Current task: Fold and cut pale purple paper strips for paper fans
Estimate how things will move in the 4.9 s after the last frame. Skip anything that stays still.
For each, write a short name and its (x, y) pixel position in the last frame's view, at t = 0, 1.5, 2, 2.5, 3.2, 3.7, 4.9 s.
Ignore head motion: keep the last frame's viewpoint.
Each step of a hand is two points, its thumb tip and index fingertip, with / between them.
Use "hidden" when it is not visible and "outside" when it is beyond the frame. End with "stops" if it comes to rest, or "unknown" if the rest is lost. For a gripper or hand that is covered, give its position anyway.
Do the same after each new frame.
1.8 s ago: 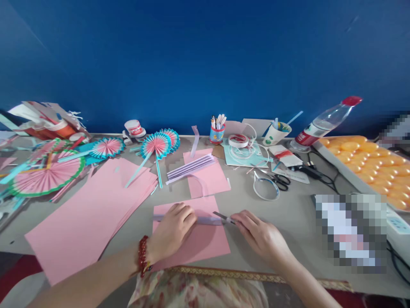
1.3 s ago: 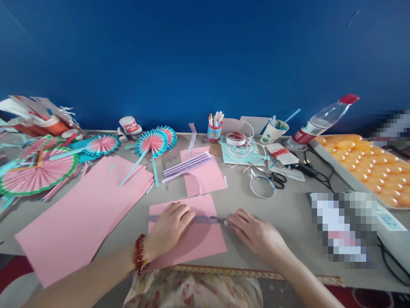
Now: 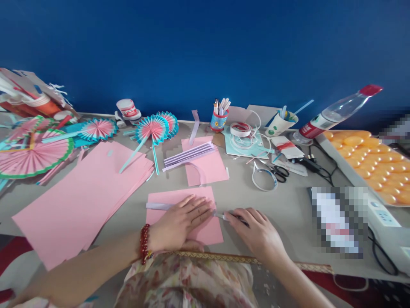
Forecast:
slim craft knife: (228, 217) (232, 218) (227, 216) (229, 218) (227, 219) (223, 218) (218, 218)
folded pale purple paper strip: (170, 207) hidden (169, 207) (169, 207) (169, 207) (178, 208) (179, 208)
right hand: (238, 222)/(227, 215) (243, 222)/(229, 214) (238, 221)/(226, 213) (239, 224)/(227, 215) (236, 226)/(224, 217) (234, 224)/(222, 215) (226, 224)/(215, 215)

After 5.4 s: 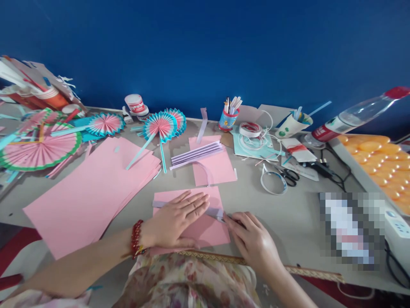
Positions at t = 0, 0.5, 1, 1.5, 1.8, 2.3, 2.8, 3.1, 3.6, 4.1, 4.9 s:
slim craft knife: (224, 219) (221, 218) (218, 217) (215, 217) (214, 218) (212, 216) (210, 217) (207, 218) (205, 216) (202, 214) (199, 216)
folded pale purple paper strip: (186, 208) (187, 208) (187, 208) (188, 208) (189, 208) (199, 209) (199, 209) (198, 209) (191, 207) stops
left hand: (200, 250)/(211, 205) (194, 251)/(206, 208) (194, 251)/(206, 207) (195, 246)/(206, 206) (195, 247)/(206, 206) (187, 249)/(198, 205) (185, 251)/(198, 207) (185, 251)/(197, 207) (178, 247)/(189, 205) (178, 248)/(189, 204) (175, 245)/(185, 203)
right hand: (235, 226)/(222, 216) (230, 223)/(221, 217) (229, 225)/(218, 218) (225, 224)/(215, 217) (224, 226)/(214, 218) (223, 225)/(213, 218) (219, 224)/(209, 215) (216, 225)/(207, 217) (216, 224)/(205, 217) (213, 222)/(203, 215) (208, 223)/(199, 215)

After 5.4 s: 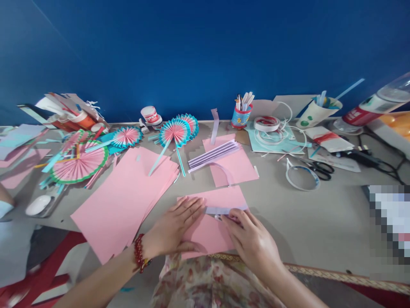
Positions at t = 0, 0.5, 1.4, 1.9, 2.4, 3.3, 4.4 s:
slim craft knife: (221, 217) (220, 216) (222, 214) (219, 215) (218, 215) (215, 217) (210, 216)
right hand: (233, 224)/(221, 217) (232, 225)/(221, 217) (235, 222)/(223, 215) (232, 223)/(221, 215) (229, 224)/(218, 216) (224, 222)/(214, 219) (219, 222)/(210, 219)

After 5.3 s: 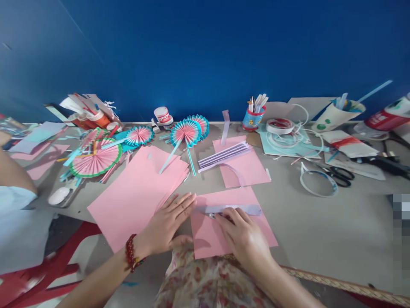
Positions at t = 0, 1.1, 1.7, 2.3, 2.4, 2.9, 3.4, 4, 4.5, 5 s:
slim craft knife: (215, 216) (214, 216) (211, 215) (211, 215) (210, 215) (209, 216) stops
left hand: (194, 242)/(198, 203) (194, 246)/(198, 205) (182, 214)/(199, 207) (190, 210)/(203, 209) (190, 210)/(204, 209) (189, 210)/(203, 210) (189, 210)/(203, 209) (189, 210)/(202, 210) stops
right hand: (225, 221)/(216, 218) (222, 222)/(213, 219) (221, 221)/(214, 220) (221, 220)/(213, 219) (221, 221)/(213, 219) (220, 222)/(212, 219) (217, 222)/(210, 220) stops

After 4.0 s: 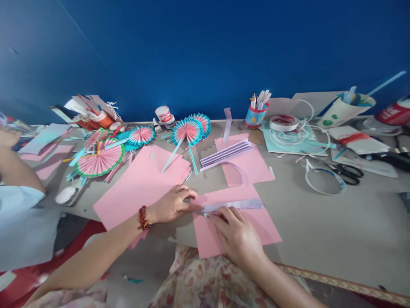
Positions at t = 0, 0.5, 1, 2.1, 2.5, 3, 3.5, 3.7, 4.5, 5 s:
slim craft knife: (209, 216) (209, 214) (208, 216) (210, 218) (209, 222) (287, 196) (336, 225) (336, 225) hidden hidden
folded pale purple paper strip: (227, 205) (227, 205) (226, 205) (227, 204) (226, 204) (224, 205) (228, 205) (236, 205) (223, 197) (235, 191)
narrow pale purple paper strip: hidden hidden hidden hidden hidden (226, 201) (230, 200) (237, 200) (227, 159) (224, 166)
left hand: (192, 210)/(205, 209) (193, 214)/(203, 210) (194, 212)/(204, 210) (192, 210)/(205, 211) (190, 208)/(204, 211) (199, 210)/(200, 206) (213, 213)/(210, 204) (228, 207)/(225, 204) (216, 163)/(223, 156) (223, 193)/(225, 191)
right hand: (219, 221)/(210, 217) (219, 220)/(210, 218) (218, 221)/(211, 218) (220, 222)/(210, 219) (219, 226)/(210, 226) (295, 200)/(285, 190) (265, 198)/(257, 199) (265, 197)/(263, 201) (263, 173)/(260, 171) (256, 188)/(256, 194)

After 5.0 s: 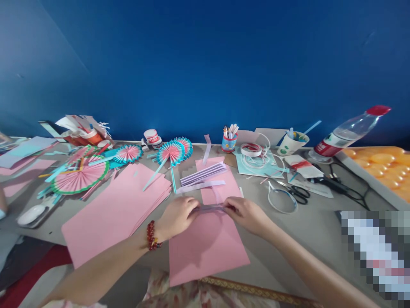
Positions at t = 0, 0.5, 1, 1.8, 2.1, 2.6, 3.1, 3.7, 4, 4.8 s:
slim craft knife: hidden (254, 215) (265, 222) (248, 229) (246, 228) (247, 230) (245, 231) (243, 232) (243, 233) (238, 230)
folded pale purple paper strip: (209, 210) (204, 219) (193, 219) stops
left hand: (198, 211)/(200, 210) (190, 214)/(196, 212) (222, 259)/(226, 229) (224, 265)/(227, 219) (226, 266)/(229, 220) unknown
right hand: (226, 206)/(226, 212) (251, 215)/(248, 211) (269, 228)/(265, 222) (263, 237)/(253, 229) (263, 235)/(250, 228) (262, 237)/(249, 230) (262, 239)/(248, 231) (257, 240)/(244, 232) (257, 241)/(245, 233) (254, 238)/(241, 231)

